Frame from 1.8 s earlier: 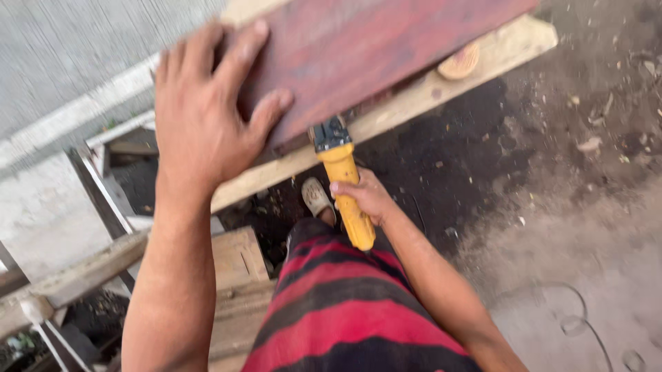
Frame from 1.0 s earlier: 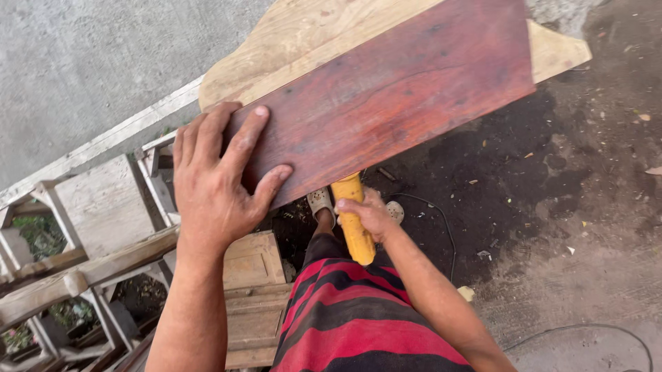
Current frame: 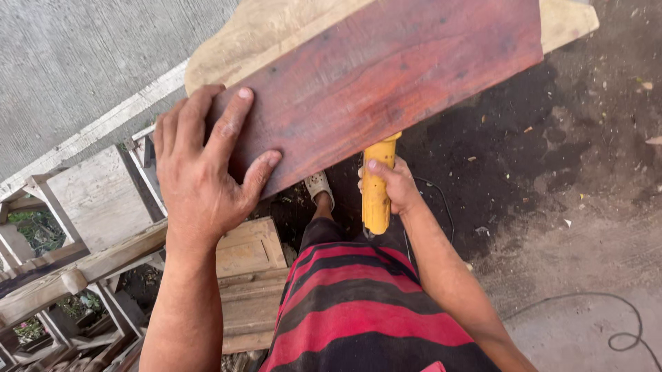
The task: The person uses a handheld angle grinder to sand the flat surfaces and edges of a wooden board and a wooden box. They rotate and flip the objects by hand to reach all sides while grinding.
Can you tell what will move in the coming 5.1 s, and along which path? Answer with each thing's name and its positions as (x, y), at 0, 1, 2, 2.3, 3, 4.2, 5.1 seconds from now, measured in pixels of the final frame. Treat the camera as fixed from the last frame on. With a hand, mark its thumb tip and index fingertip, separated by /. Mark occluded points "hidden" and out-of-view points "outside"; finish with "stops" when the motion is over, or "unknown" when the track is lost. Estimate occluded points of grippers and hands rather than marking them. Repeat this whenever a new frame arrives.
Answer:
yellow angle grinder: (378, 178) (374, 183) (383, 183) (349, 203) (351, 208) (337, 208) (342, 201)
left hand: (282, 157)/(247, 100) (277, 162)/(240, 102) (262, 149)/(214, 96) (264, 152)/(217, 88) (263, 150)/(217, 85) (260, 160)/(219, 107) (265, 161)/(217, 110)
right hand: (371, 163)/(367, 163) (364, 174)/(364, 166) (366, 174)/(372, 171) (334, 201)/(334, 188) (336, 208)/(340, 197) (320, 211)/(325, 200) (323, 197)/(327, 184)

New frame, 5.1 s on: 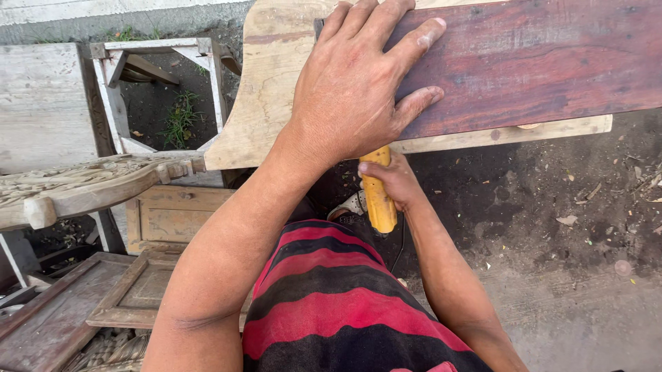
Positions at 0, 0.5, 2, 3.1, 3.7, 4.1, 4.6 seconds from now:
yellow angle grinder: (376, 178) (395, 169) (387, 168) (393, 158) (377, 164) (410, 163) (367, 167)
right hand: (361, 167)/(363, 158) (386, 146)/(386, 136) (372, 146)/(378, 143) (388, 125)/(388, 112) (371, 124)/(368, 118) (401, 138)/(403, 133) (358, 126)/(356, 117)

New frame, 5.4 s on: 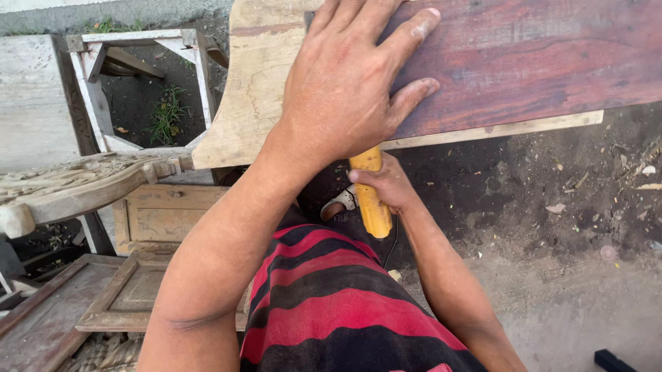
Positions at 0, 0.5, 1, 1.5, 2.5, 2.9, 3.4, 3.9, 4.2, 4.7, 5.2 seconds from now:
yellow angle grinder: (368, 180) (410, 166) (373, 181) (391, 171) (369, 174) (406, 158) (384, 159) (402, 146) (394, 154) (406, 154) (406, 148)
left hand: (428, 91)/(430, 14) (426, 92)/(433, 16) (430, 93)/(431, 16) (428, 98)/(423, 23) (424, 95)/(431, 27) (425, 96)/(432, 20) (436, 162)/(462, 40) (422, 161)/(446, 38) (427, 158)/(450, 39) (427, 160)/(450, 43) (429, 152)/(453, 35)
right hand: (350, 175)/(351, 160) (399, 145)/(403, 139) (354, 152)/(355, 141) (379, 142)/(377, 133) (356, 148)/(354, 140) (410, 113)/(405, 113) (386, 128)/(382, 119) (408, 118)/(400, 119) (397, 125)/(389, 128) (412, 124)/(406, 124) (409, 120)/(404, 122)

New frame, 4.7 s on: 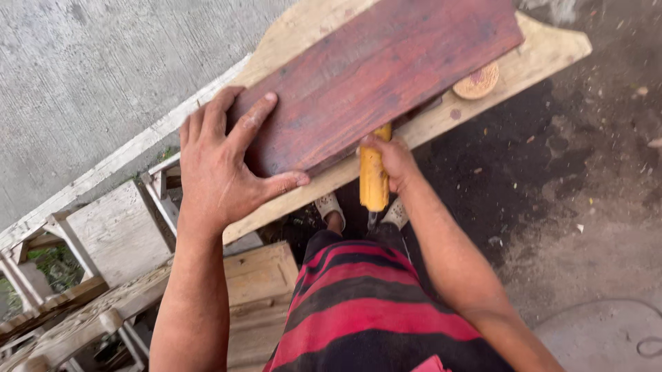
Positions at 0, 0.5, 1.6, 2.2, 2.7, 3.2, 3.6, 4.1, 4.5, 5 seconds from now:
yellow angle grinder: (374, 165) (370, 161) (378, 200) (378, 208) (363, 216) (383, 203) (368, 214) (376, 203) (363, 212) (382, 198)
left hand: (314, 187)/(270, 101) (312, 180)/(267, 95) (305, 173)/(247, 93) (299, 192)/(248, 103) (298, 190)/(251, 106) (297, 189)/(246, 103) stops
right hand: (363, 139)/(364, 140) (357, 138)/(359, 139) (365, 205)/(366, 197) (359, 205)/(366, 191) (347, 219)/(351, 202) (366, 201)/(372, 189) (352, 213)/(355, 198) (357, 198)/(363, 184) (346, 213)/(350, 198) (364, 197)/(369, 184)

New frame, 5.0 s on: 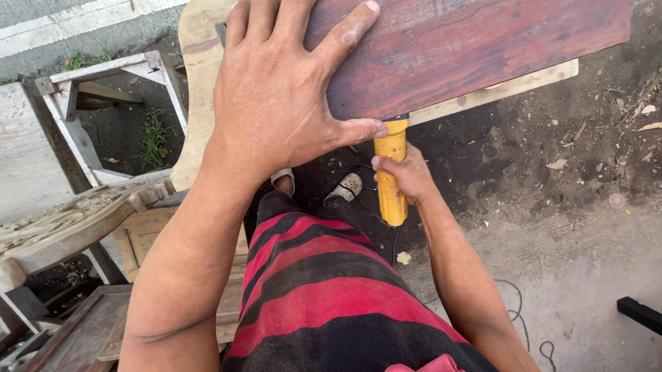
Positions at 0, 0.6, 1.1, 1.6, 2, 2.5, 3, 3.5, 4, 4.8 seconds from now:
yellow angle grinder: (391, 165) (376, 167) (378, 163) (392, 157) (404, 155) (370, 174) (380, 181) (387, 186) (352, 202) (391, 177)
left hand: (372, 133)/(369, 5) (381, 148)/(386, 26) (385, 154)/(377, 41) (383, 153)/(376, 41) (381, 150)/(372, 37) (371, 139)/(349, 11) (375, 152)/(359, 32) (363, 125)/(328, 32) (360, 119)/(323, 32) (355, 117)/(313, 36)
right hand: (375, 161)/(378, 149) (365, 161)/(363, 155) (371, 151)/(369, 142) (390, 140)/(385, 137) (400, 141)/(395, 137) (358, 181)/(356, 169) (366, 170)/(368, 164) (369, 182)/(373, 171) (329, 197)/(331, 178) (374, 171)/(377, 159)

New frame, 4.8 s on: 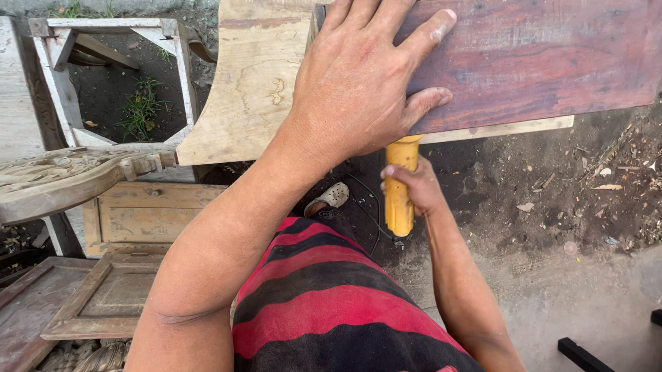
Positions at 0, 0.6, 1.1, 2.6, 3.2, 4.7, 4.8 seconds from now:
yellow angle grinder: (400, 178) (371, 186) (410, 170) (389, 181) (402, 170) (379, 175) (391, 167)
right hand: (387, 169)/(389, 159) (353, 175)/(357, 159) (397, 153)/(401, 147) (376, 178)/(378, 168) (389, 157)/(392, 152) (363, 154)/(368, 141) (380, 147)/(385, 140)

